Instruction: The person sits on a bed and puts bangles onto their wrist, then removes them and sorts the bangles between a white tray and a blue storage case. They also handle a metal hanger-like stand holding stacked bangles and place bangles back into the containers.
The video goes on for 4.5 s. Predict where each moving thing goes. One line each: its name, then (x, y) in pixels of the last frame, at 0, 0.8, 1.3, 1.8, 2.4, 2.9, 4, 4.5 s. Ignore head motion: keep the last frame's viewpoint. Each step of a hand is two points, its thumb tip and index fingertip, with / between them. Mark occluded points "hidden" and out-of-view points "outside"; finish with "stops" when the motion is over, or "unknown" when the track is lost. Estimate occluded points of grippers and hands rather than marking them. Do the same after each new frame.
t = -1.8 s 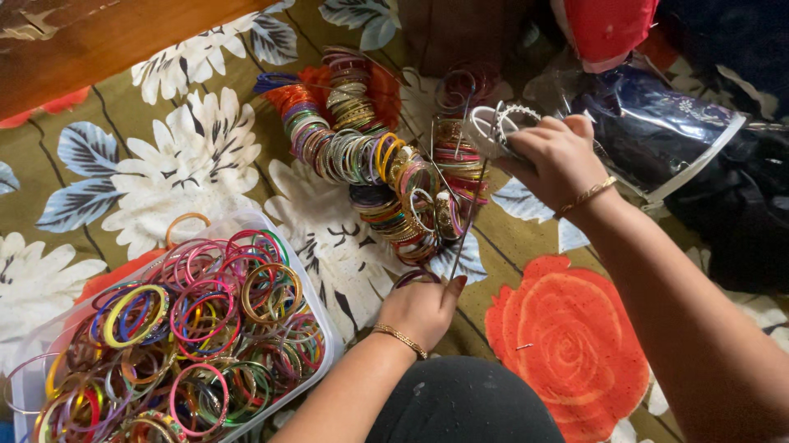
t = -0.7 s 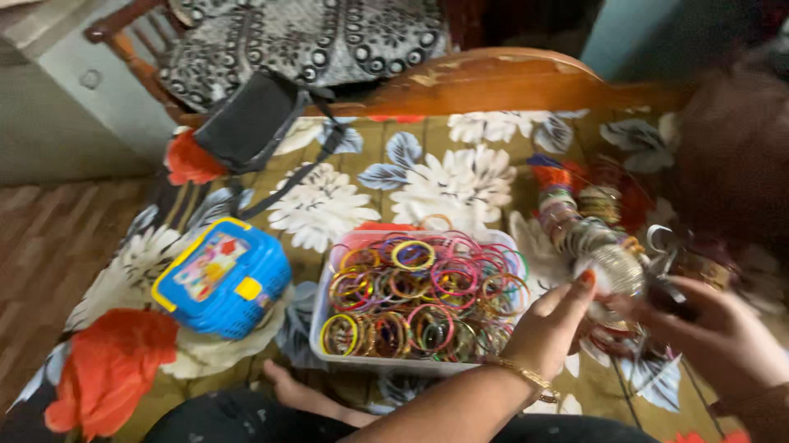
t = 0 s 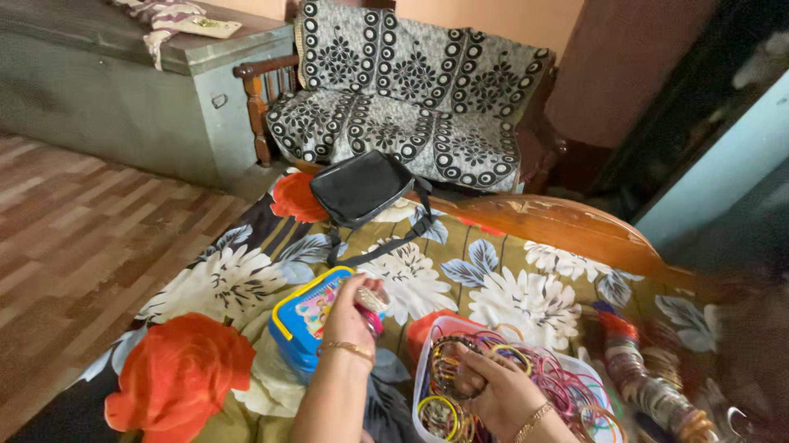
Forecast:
silver and pink bangle set: (369, 309) (319, 280) (311, 287) (315, 283) (317, 279) (329, 275) (296, 272) (414, 280)
dark metallic bangle bunch: (459, 359) (427, 332) (419, 298) (414, 327) hidden hidden hidden hidden
blue storage case: (314, 322) (403, 311) (401, 309) (405, 307) (404, 310) (408, 309) (378, 312) (367, 316)
left hand: (361, 274)/(365, 277) (358, 261)/(343, 254) (348, 260)/(321, 257) (349, 260)/(326, 255) (337, 252)/(340, 251) (320, 251)/(342, 246) (279, 269)/(306, 243) (380, 247)/(438, 267)
right hand: (456, 354)/(448, 356) (425, 302)/(433, 319) (436, 266)/(422, 285) (420, 304)/(415, 303) (406, 303)/(394, 306) (420, 312)/(416, 305) (387, 280)/(382, 247) (466, 324)/(465, 303)

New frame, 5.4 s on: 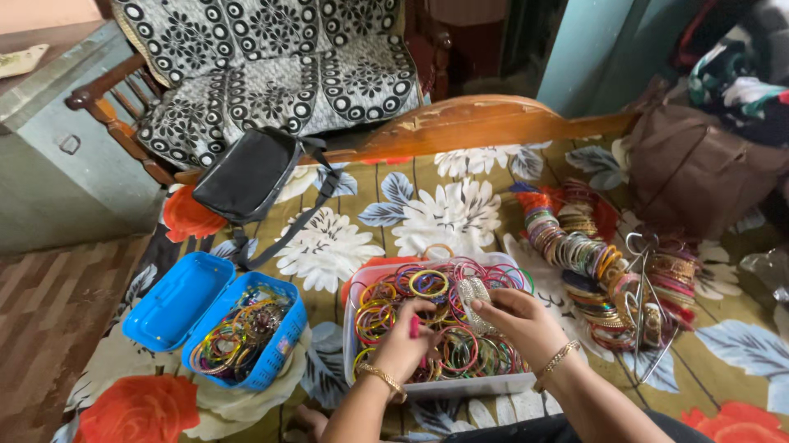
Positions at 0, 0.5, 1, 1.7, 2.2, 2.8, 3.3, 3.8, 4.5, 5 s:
silver and pink bangle set: (466, 308) (441, 307) (444, 323) (451, 338) (432, 341) (438, 307) (447, 320) (429, 322) (362, 305) (379, 313)
white tray of colorful bangles: (441, 322) (441, 322) (441, 322) (441, 322) (441, 322) (441, 322) (441, 322) (441, 322) (447, 323) (430, 279)
left hand: (432, 327)/(431, 308) (395, 278)/(423, 269) (435, 356)/(442, 287) (435, 331)/(446, 308) (438, 329)/(410, 298) (395, 274)/(426, 257) (384, 275)/(441, 264) (363, 275)/(424, 264) (310, 276)/(371, 253) (323, 280)/(389, 262)
right hand: (478, 307)/(481, 302) (456, 321)/(464, 310) (466, 315)/(471, 298) (464, 336)/(451, 322) (465, 311)/(460, 294) (467, 309)/(464, 278) (450, 361)/(445, 279) (437, 390)/(443, 290) (432, 372)/(409, 336) (427, 329)/(424, 295)

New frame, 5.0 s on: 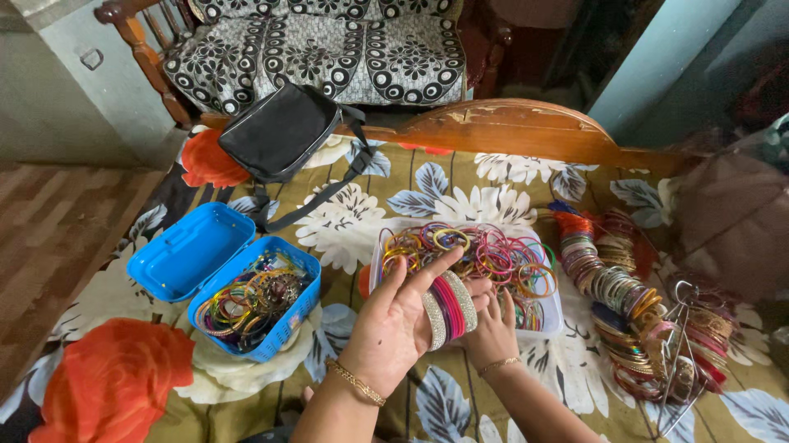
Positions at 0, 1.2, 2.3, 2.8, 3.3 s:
silver and pink bangle set: (448, 308) hidden (458, 350) stops
white tray of colorful bangles: (466, 278) (484, 273) stops
left hand: (393, 261)/(458, 255) (465, 413)/(473, 369) (540, 380)/(580, 342) (533, 437)/(561, 382) (518, 424)/(542, 375)
right hand: (455, 329)/(458, 294) outside/(452, 372) (500, 342)/(502, 301) (478, 390)/(476, 379) (493, 406)/(474, 389)

